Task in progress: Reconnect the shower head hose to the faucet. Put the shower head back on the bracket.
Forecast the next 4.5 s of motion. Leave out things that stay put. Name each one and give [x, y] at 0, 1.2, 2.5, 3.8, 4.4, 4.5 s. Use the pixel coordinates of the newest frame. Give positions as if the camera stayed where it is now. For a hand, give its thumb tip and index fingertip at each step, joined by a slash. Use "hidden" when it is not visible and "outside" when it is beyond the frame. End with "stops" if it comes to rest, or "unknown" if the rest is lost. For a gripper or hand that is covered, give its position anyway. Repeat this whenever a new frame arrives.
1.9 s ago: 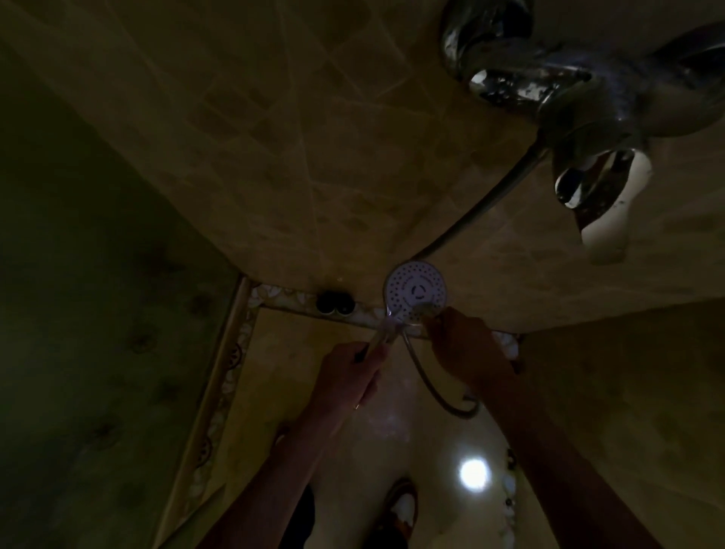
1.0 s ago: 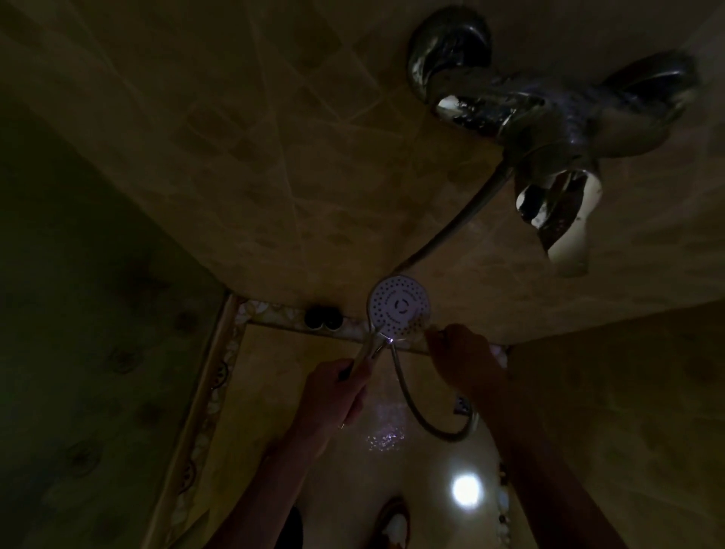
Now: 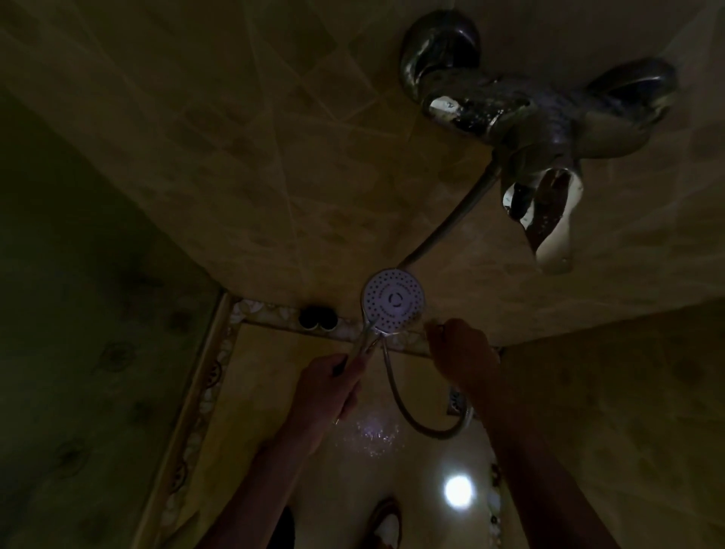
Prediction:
chrome handheld shower head: [377, 327] [383, 329] [421, 310] hidden hidden hidden
flexible metal shower hose: [395, 393] [407, 390] [535, 472] hidden hidden hidden
left hand: [368, 355]/[359, 387] [375, 355]/[363, 391] [401, 352]/[407, 444] unknown
right hand: [431, 318]/[438, 326] [414, 375]/[413, 400] [576, 297]/[565, 315] unknown

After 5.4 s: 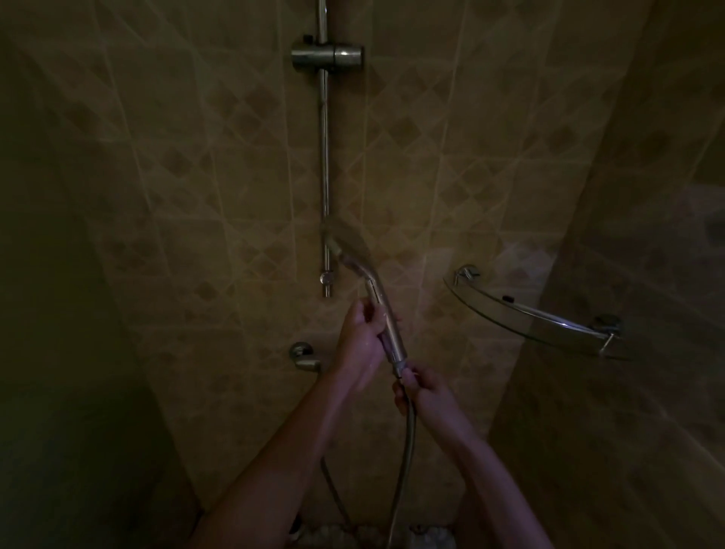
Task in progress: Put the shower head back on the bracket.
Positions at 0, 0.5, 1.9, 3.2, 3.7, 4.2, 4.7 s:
chrome handheld shower head: [370, 280] [369, 276] [379, 264] [401, 254] [388, 259] [408, 255] [411, 255]
flexible metal shower hose: [393, 526] [393, 518] [402, 452] [399, 481] [403, 492] [398, 493] [395, 494]
left hand: [382, 308]/[388, 305] [383, 296]/[384, 295] [389, 279]/[393, 284] [396, 282]/[406, 296] [409, 284]/[406, 293] [393, 276]/[408, 285] [414, 292]/[415, 287]
right hand: [401, 372]/[389, 373] [393, 372]/[381, 375] [397, 356]/[386, 359] [402, 358]/[387, 360] [403, 358]/[389, 366] [402, 355]/[387, 360] [402, 355]/[385, 353]

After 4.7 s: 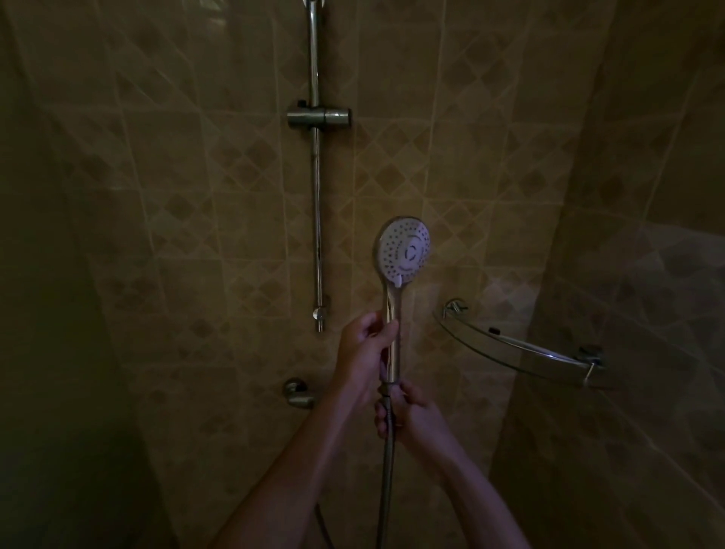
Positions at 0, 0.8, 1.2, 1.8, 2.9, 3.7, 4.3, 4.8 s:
chrome handheld shower head: [394, 290] [384, 295] [394, 289] [397, 291] [384, 300] [373, 304] [374, 293] [369, 309]
flexible metal shower hose: [382, 532] [392, 529] [388, 520] [397, 517] [382, 543] outside outside [384, 540]
left hand: [398, 325]/[398, 320] [398, 318]/[397, 325] [385, 318]/[391, 311] [404, 323]/[409, 317] [383, 335]/[392, 322] [381, 345]/[383, 331] [383, 332]/[390, 327] [382, 329]/[386, 327]
right hand: [389, 387]/[372, 386] [392, 383]/[376, 391] [393, 379]/[379, 384] [400, 380]/[383, 380] [392, 386]/[374, 390] [391, 395]/[376, 404] [387, 388]/[373, 402] [392, 397]/[380, 405]

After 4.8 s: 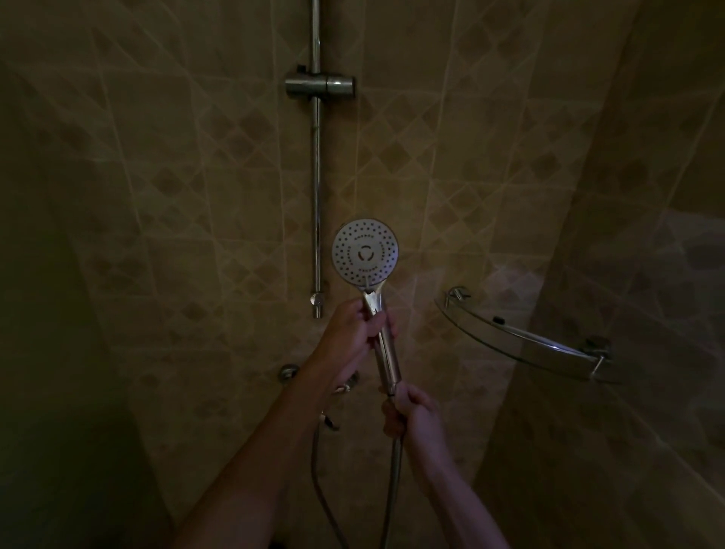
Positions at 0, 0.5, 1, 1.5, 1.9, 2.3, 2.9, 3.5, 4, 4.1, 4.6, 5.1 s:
chrome handheld shower head: [373, 297] [366, 302] [369, 342] [370, 373] [389, 385] [403, 415] [411, 449] [427, 465] [424, 450] [423, 447] [426, 440] [429, 440]
flexible metal shower hose: [385, 537] [372, 536] [351, 541] [305, 525] [281, 522] [307, 530] [312, 546] outside outside [313, 547] outside [320, 548]
left hand: [385, 318]/[390, 316] [376, 325]/[382, 324] [371, 344]/[378, 339] [323, 386]/[325, 389] [308, 392]/[311, 414] [319, 388]/[321, 409] [323, 395]/[327, 416] [317, 387]/[323, 412] [320, 382]/[324, 412] [319, 381]/[323, 414] [316, 387]/[326, 407] [322, 394]/[324, 408]
right hand: [394, 389]/[382, 397] [389, 375]/[362, 393] [369, 385]/[355, 405] [361, 401]/[352, 401] [386, 400]/[367, 398] [392, 422]/[384, 428] [410, 444]/[399, 464] [428, 465]/[414, 476] [426, 450]/[408, 464] [425, 447]/[408, 461] [427, 438]/[410, 458] [431, 438]/[412, 460]

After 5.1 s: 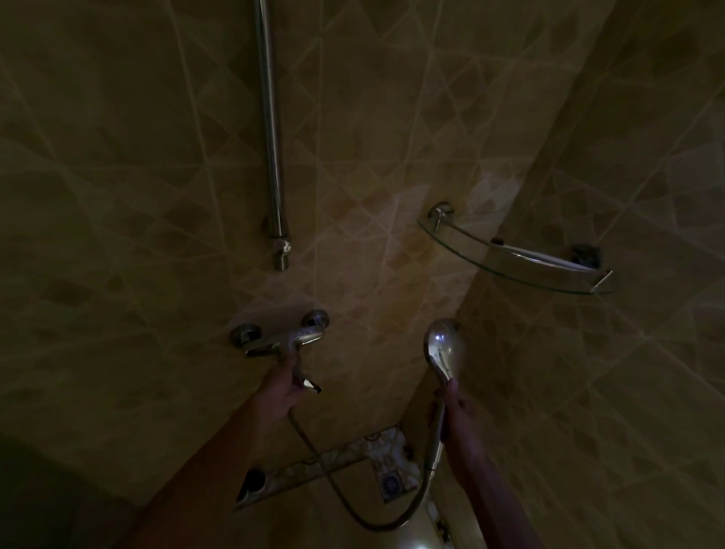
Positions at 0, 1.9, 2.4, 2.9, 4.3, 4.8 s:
chrome handheld shower head: [446, 381] [438, 376] [448, 386] [446, 388] [424, 376] [419, 371]
flexible metal shower hose: [365, 524] [350, 528] [339, 518] [342, 526] [341, 518] [339, 515]
right hand: [450, 380]/[431, 404] [440, 374]/[418, 386] [451, 381]/[424, 403] [449, 386]/[427, 411] [429, 374]/[408, 388] [421, 364]/[402, 389]

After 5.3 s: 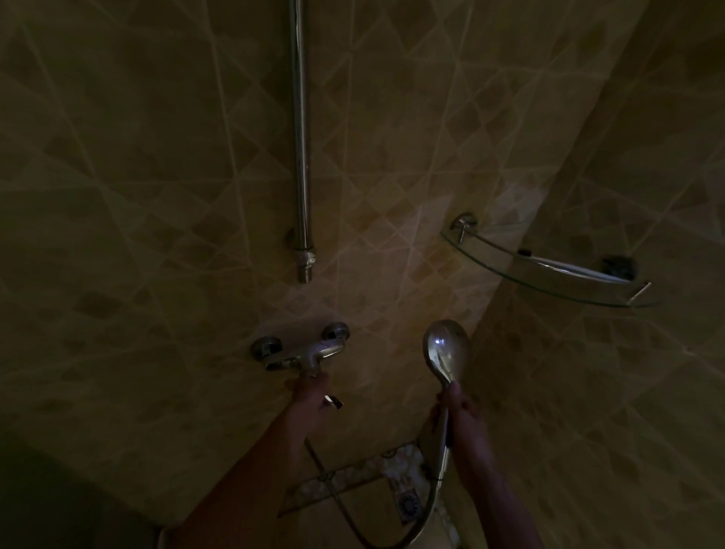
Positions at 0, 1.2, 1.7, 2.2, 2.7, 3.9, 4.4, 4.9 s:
chrome handheld shower head: [449, 385] [480, 398] [482, 396] [477, 384] [472, 370] outside outside outside
flexible metal shower hose: [366, 542] outside [398, 548] [385, 540] [377, 531] [419, 180] [414, 50] outside
left hand: [326, 379]/[317, 375] [324, 377]/[315, 389] [323, 370]/[317, 385] [319, 378]/[315, 377] [314, 377]/[309, 376] outside outside outside
right hand: [450, 385]/[429, 403] [484, 395]/[459, 419] [486, 395]/[466, 410] [481, 381]/[458, 400] [466, 373]/[460, 378] outside outside outside

